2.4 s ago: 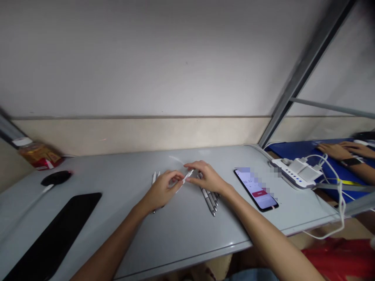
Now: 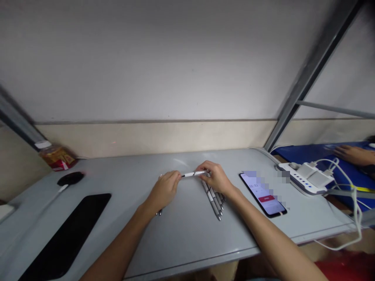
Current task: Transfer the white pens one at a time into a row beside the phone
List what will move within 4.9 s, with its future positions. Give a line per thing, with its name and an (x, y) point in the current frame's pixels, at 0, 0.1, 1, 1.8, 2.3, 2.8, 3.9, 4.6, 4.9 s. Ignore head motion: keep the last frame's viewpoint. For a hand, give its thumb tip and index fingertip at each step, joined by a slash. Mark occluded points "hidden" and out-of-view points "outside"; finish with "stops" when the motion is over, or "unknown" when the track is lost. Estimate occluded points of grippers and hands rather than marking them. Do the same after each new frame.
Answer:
white pen with grey grip: (190, 174) (191, 173) (188, 175) (189, 177) (188, 176) (188, 176) (206, 177) stops
left hand: (181, 177)/(181, 184) (180, 177)/(182, 182) (182, 179)/(183, 182) (183, 179)/(184, 183) (182, 179)/(184, 182) (182, 179)/(184, 182) (171, 172)/(171, 173) (166, 176)/(166, 176) (166, 177)/(166, 176)
right hand: (201, 175)/(197, 174) (202, 174)/(197, 172) (196, 176)/(191, 174) (199, 174)/(200, 181) (199, 177)/(198, 178) (198, 178)/(197, 175) (207, 160)/(204, 156) (203, 164)/(199, 159) (202, 165)/(198, 161)

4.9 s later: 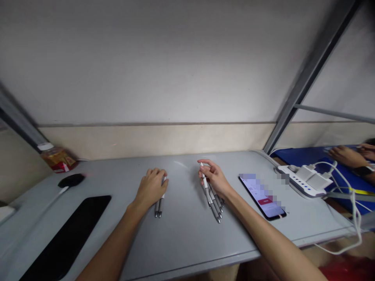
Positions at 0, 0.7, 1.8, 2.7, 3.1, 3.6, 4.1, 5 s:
white pen with grey grip: (205, 182) (203, 196) (207, 205) stops
white pen with grey grip: (162, 200) (162, 200) (163, 196) (185, 180) (188, 177) (188, 176) (188, 178) (190, 175)
left hand: (167, 179)/(167, 178) (167, 180)/(167, 178) (168, 183)/(163, 185) (185, 183)/(186, 182) (182, 180)/(184, 183) (176, 181)/(180, 185) (181, 179)/(181, 184) (179, 179)/(184, 179)
right hand: (202, 167)/(198, 163) (195, 179)/(193, 174) (204, 171)/(203, 168) (195, 178)/(196, 180) (199, 172)/(200, 186) (197, 176)/(194, 172) (198, 178)/(197, 175) (205, 175)/(201, 174)

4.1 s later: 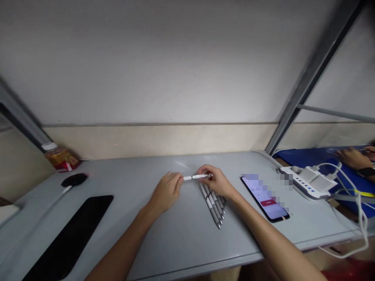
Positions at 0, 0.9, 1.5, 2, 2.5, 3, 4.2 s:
right hand: (200, 178)/(199, 176) (207, 176)/(203, 174) (208, 173)/(204, 172) (205, 176)/(201, 175) (200, 177)/(202, 186) (202, 175)/(205, 184) (201, 177)/(201, 183)

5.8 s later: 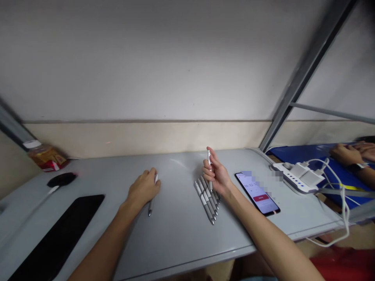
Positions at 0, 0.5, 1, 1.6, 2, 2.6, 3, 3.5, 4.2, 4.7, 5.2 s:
white pen with grey grip: (210, 172) (207, 173) (196, 200) (200, 206) stops
white pen with grey grip: (153, 197) (153, 197) (153, 197) (153, 197) (151, 197) (170, 180) (182, 178) (184, 176) (181, 174) stops
left hand: (157, 180)/(156, 177) (158, 181)/(159, 178) (158, 181)/(159, 178) (159, 182)/(159, 178) (160, 183)/(161, 178) (178, 180)/(177, 177) (183, 183)/(183, 181) (176, 179)/(177, 184) stops
right hand: (210, 157)/(209, 152) (207, 158)/(203, 154) (188, 187)/(186, 180) (191, 198)/(186, 174) (194, 185)/(190, 169) (196, 174)/(193, 167) (193, 172)/(195, 180) (194, 170)/(197, 183) (194, 172)/(192, 172) (194, 175)/(193, 171) (195, 174)/(192, 175)

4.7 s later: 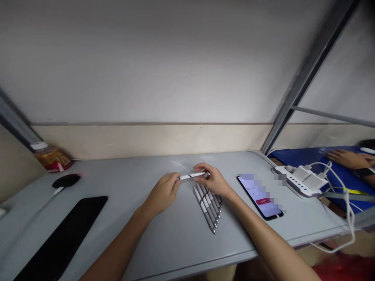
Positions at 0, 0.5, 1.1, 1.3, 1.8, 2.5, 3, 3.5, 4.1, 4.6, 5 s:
white pen with grey grip: (187, 176) (188, 177) (190, 176) (191, 174) (188, 178) (188, 178) (188, 178) (187, 178) (185, 180) (206, 173) (214, 174)
left hand: (181, 181)/(182, 182) (180, 180)/(180, 185) (179, 180)/(186, 178) (177, 180)/(184, 178) (181, 182)/(182, 186) (181, 181)/(182, 185) (181, 181)/(182, 185) (181, 182)/(182, 185) (177, 182)/(177, 190) (183, 182)/(187, 182) (181, 182)/(181, 187)
right hand: (197, 177)/(195, 173) (197, 176)/(194, 178) (204, 175)/(199, 174) (207, 172)/(201, 172) (199, 178)/(194, 176) (199, 175)/(200, 183) (198, 175)/(198, 182) (196, 180)/(196, 178) (195, 181)/(191, 181) (209, 160)/(205, 164) (214, 157)/(212, 156)

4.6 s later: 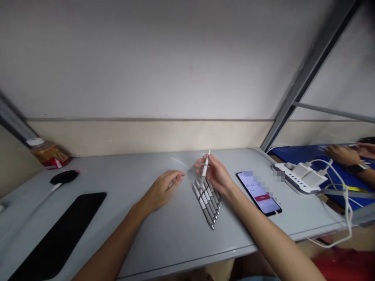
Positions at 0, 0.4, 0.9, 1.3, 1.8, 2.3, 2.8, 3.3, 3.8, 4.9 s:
white pen with grey grip: (205, 169) (213, 171) (210, 173) (208, 174) (208, 176) (194, 194) (200, 210) (201, 211) (201, 211) hidden
bunch of white pens: (211, 198) (211, 198) (211, 198) (211, 198) (211, 198) (211, 198) (211, 198) (211, 198) (206, 205) (193, 191)
left hand: (181, 178)/(185, 179) (180, 178)/(180, 184) (178, 181)/(178, 185) stops
right hand: (208, 156)/(204, 160) (214, 154)/(211, 152) (211, 156)/(207, 154) (208, 158)/(205, 156) (208, 158)/(205, 157) (191, 179)/(187, 175) (188, 200)/(189, 187) (194, 178)/(195, 168) (192, 200)/(200, 168) (198, 199)/(193, 194)

